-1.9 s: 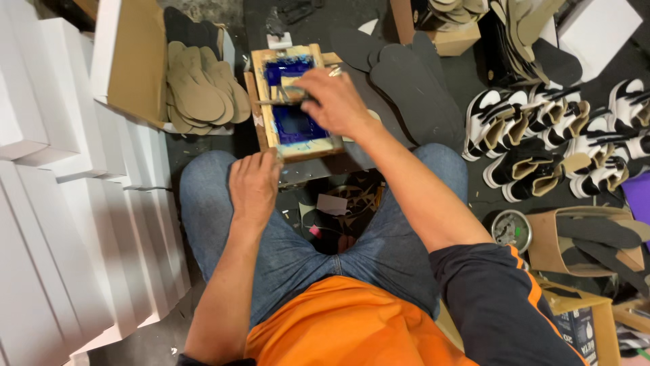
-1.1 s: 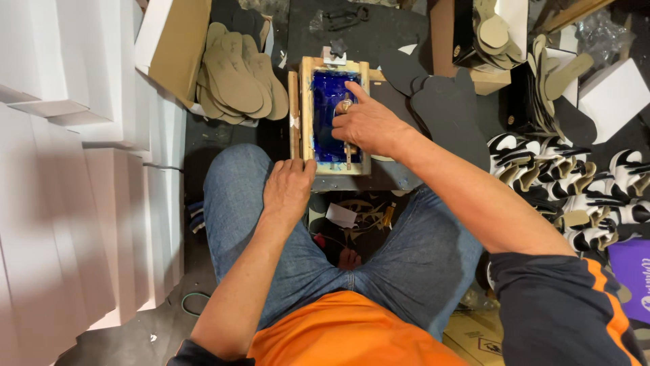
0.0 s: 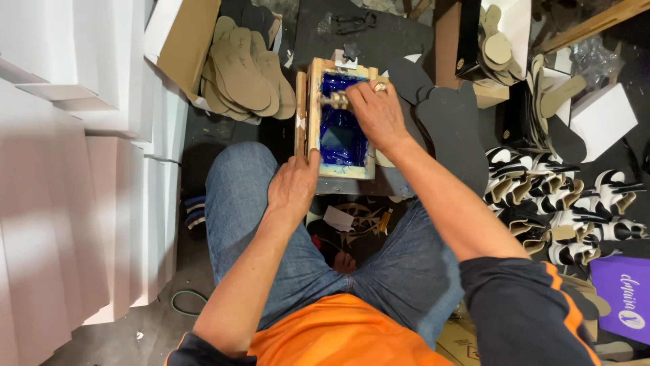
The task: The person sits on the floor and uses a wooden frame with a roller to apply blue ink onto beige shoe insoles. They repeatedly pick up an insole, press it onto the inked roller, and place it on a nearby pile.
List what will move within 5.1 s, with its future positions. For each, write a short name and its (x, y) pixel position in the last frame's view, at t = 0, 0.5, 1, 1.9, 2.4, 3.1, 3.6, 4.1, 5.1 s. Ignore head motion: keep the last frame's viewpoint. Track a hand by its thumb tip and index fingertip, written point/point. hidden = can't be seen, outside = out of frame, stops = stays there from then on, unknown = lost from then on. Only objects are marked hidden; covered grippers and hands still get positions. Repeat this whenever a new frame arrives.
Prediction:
wooden screen printing frame: (343, 120) (349, 115) (357, 116) (350, 117) (349, 119) (366, 109) (363, 110) (362, 109) (343, 118)
wooden squeegee: (342, 100) (361, 103) (361, 103) (361, 103) (361, 103) (361, 103) (361, 103) (361, 103) (346, 133)
beige insole with black underside: (386, 157) (386, 157) (406, 141) (616, 109) hidden hidden hidden hidden hidden
beige insole with black underside: (456, 134) (456, 134) (456, 134) (456, 134) (441, 134) (394, 137) (389, 136) (389, 138) (409, 135)
left hand: (307, 169)/(312, 157) (318, 172)/(317, 149) (324, 173)/(318, 150) (318, 176)/(311, 150) (318, 176)/(311, 156) (329, 154)/(325, 136) (327, 154)/(322, 136) (328, 161)/(323, 142) (299, 173)/(311, 165)
right hand: (353, 97)/(351, 95) (393, 124)/(404, 105) (429, 159)/(429, 151) (609, 135)/(599, 135) (446, 164)/(463, 148) (377, 155)/(380, 161) (371, 155)/(372, 161) (399, 144)/(401, 144) (356, 139)/(344, 127)

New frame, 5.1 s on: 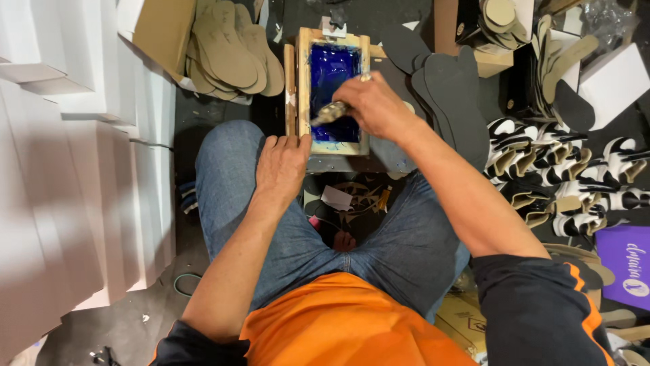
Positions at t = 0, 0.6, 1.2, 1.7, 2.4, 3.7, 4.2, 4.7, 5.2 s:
wooden screen printing frame: (334, 94) (330, 95) (333, 94) (339, 89) (347, 91) (343, 94) (351, 89) (354, 83) (352, 83)
wooden squeegee: (337, 109) (332, 115) (332, 88) (351, 79) stops
beige insole with black underside: (406, 109) (406, 109) (406, 109) (387, 119) (427, 115) hidden hidden hidden hidden
beige insole with black underside: (454, 104) (454, 104) (454, 104) (454, 104) (454, 104) (448, 93) (520, 80) (386, 119) (378, 121)
left hand: (291, 154)/(302, 145) (297, 148)/(302, 152) (298, 150)/(303, 138) (311, 150)/(311, 128) (319, 153)/(312, 130) (318, 156)/(307, 133) (320, 147)/(308, 129) (318, 135)/(312, 113) (316, 135)/(311, 114)
right hand: (349, 116)/(336, 104) (335, 103)/(342, 114) (342, 81)/(340, 81) (384, 105)/(391, 76) (457, 137)/(460, 127) (430, 109)/(452, 89) (523, 90)/(528, 95) (377, 129)/(382, 128) (366, 131)/(371, 131)

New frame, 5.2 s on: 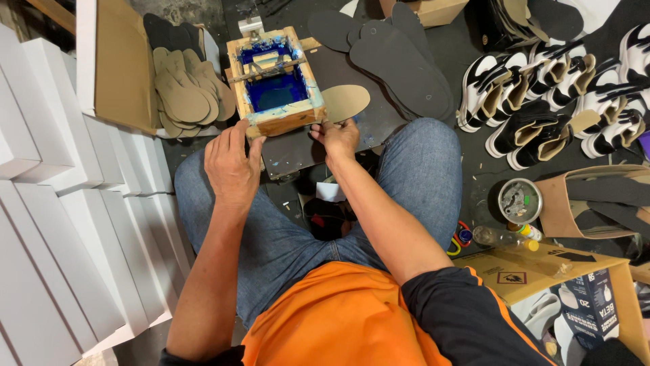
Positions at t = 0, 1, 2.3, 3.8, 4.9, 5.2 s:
wooden screen printing frame: (274, 80) (271, 97) (271, 97) (278, 90) stops
wooden squeegee: (267, 66) (269, 86) (263, 115) (274, 74) stops
beige insole with black underside: (333, 105) (343, 111) (343, 111) (348, 99) hidden hidden
beige insole with black underside: (404, 69) (404, 69) (404, 69) (404, 69) (404, 69) (392, 56)
left hand: (262, 139)/(246, 122) (270, 162)/(261, 154) (263, 154)/(266, 158) (278, 152)/(261, 136) (279, 154)/(261, 139) (277, 157)/(258, 142)
right hand: (325, 119)/(332, 117) (288, 103)/(273, 79) (275, 113)/(278, 117) (377, 107)/(379, 98) (523, 12)/(537, 14) (387, 84)/(397, 58)

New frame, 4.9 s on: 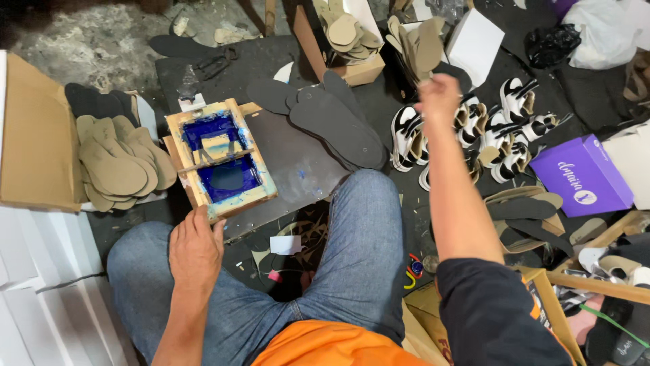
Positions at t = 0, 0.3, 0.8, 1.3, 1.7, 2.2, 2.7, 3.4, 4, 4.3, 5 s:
wooden squeegee: (217, 150) (217, 150) (217, 150) (217, 150) (217, 150) (217, 150) (217, 150) (217, 150) (208, 146) (222, 185) (219, 184)
beige insole with black underside: (337, 127) (326, 116) (314, 129) (307, 162) (304, 165) (279, 162) (277, 163) (278, 164) (270, 164) stops
left hand: (225, 220)/(204, 208) (223, 223)/(201, 211) (222, 221)/(199, 209) (216, 215)/(189, 203) (216, 214)/(190, 202) (210, 207)/(188, 199) (210, 209)/(189, 200) (217, 215)/(197, 205) (204, 225)/(209, 225) stops
right hand: (425, 82)/(435, 83) (324, 141)/(330, 119) (323, 134)/(323, 129) (336, 158)/(344, 130) (339, 151)/(338, 145) (290, 143)/(286, 144) (289, 143)/(283, 143) (284, 133)/(282, 127) (230, 146)/(223, 143) (239, 177)/(233, 174) (218, 168)/(231, 176)

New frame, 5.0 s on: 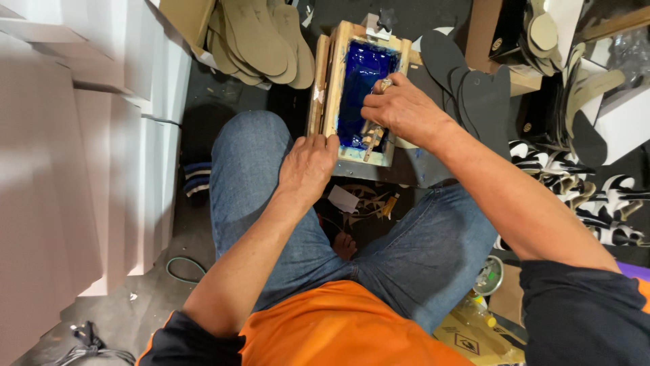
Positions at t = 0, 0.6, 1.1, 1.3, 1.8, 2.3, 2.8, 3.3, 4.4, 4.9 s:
wooden screen printing frame: (366, 96) (371, 96) (379, 95) (380, 94) (381, 94) (377, 96) (379, 96) (380, 98) (387, 97) (389, 97)
wooden squeegee: (375, 124) (375, 91) (385, 85) stops
beige insole with black underside: (406, 143) (406, 143) (406, 143) (417, 132) (451, 131) (544, 122) hidden hidden hidden hidden
beige insole with black underside: (484, 114) (484, 114) (484, 114) (484, 114) (484, 114) (484, 114) (484, 114) (476, 120) (422, 142) (410, 139)
left hand: (324, 148)/(327, 151) (326, 149)/(330, 147) (336, 152)/(338, 135) (341, 154)/(339, 133) (343, 155)/(338, 134) (337, 156)/(335, 136) (339, 156)/(335, 135) (343, 157)/(336, 137) (343, 155)/(333, 135) (345, 151)/(339, 132)
right hand: (374, 104)/(379, 119) (386, 87)/(382, 83) (405, 96)/(416, 74) (413, 141)/(424, 112) (476, 156)/(476, 146) (530, 167)/(536, 161) (562, 156)/(577, 144) (470, 126)/(489, 109) (419, 155)/(407, 157) (410, 162)/(420, 130)

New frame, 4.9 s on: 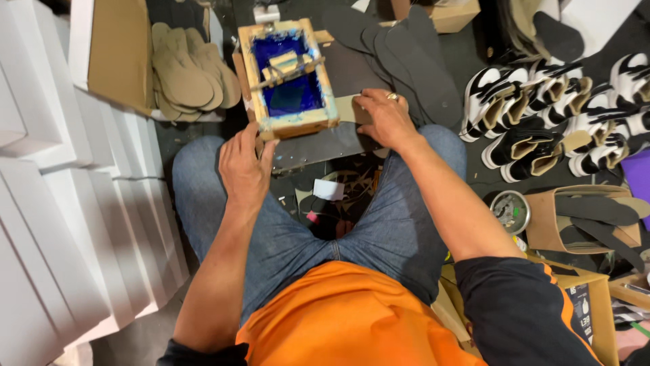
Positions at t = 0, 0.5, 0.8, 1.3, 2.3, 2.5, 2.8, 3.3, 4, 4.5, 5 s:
wooden screen printing frame: (287, 78) (292, 82) (292, 82) (292, 82) (287, 86) (286, 87) (283, 85) (278, 85) (276, 87) (281, 85) (281, 85)
wooden squeegee: (285, 67) (285, 67) (285, 67) (285, 67) (288, 75) (284, 81) (286, 91) (290, 105) (280, 106) (299, 104) (273, 69)
left hand: (275, 141)/(256, 126) (275, 136)/(256, 120) (277, 134)/(258, 120) (277, 134)/(258, 120) (279, 152)/(267, 139) (274, 152)/(267, 143) (259, 151)/(265, 148) (264, 151)/(266, 147) (263, 148)/(266, 147) (261, 153)/(267, 145) (266, 147)/(266, 136)
right hand: (360, 129)/(355, 97) (352, 102)/(344, 101) (329, 109)/(334, 97) (314, 104)/(329, 82) (309, 85)/(301, 63) (299, 91)/(278, 73) (297, 77)/(287, 84) (290, 99)/(298, 106) (270, 99)/(273, 102) (295, 108)/(294, 113) (289, 76)/(278, 63)

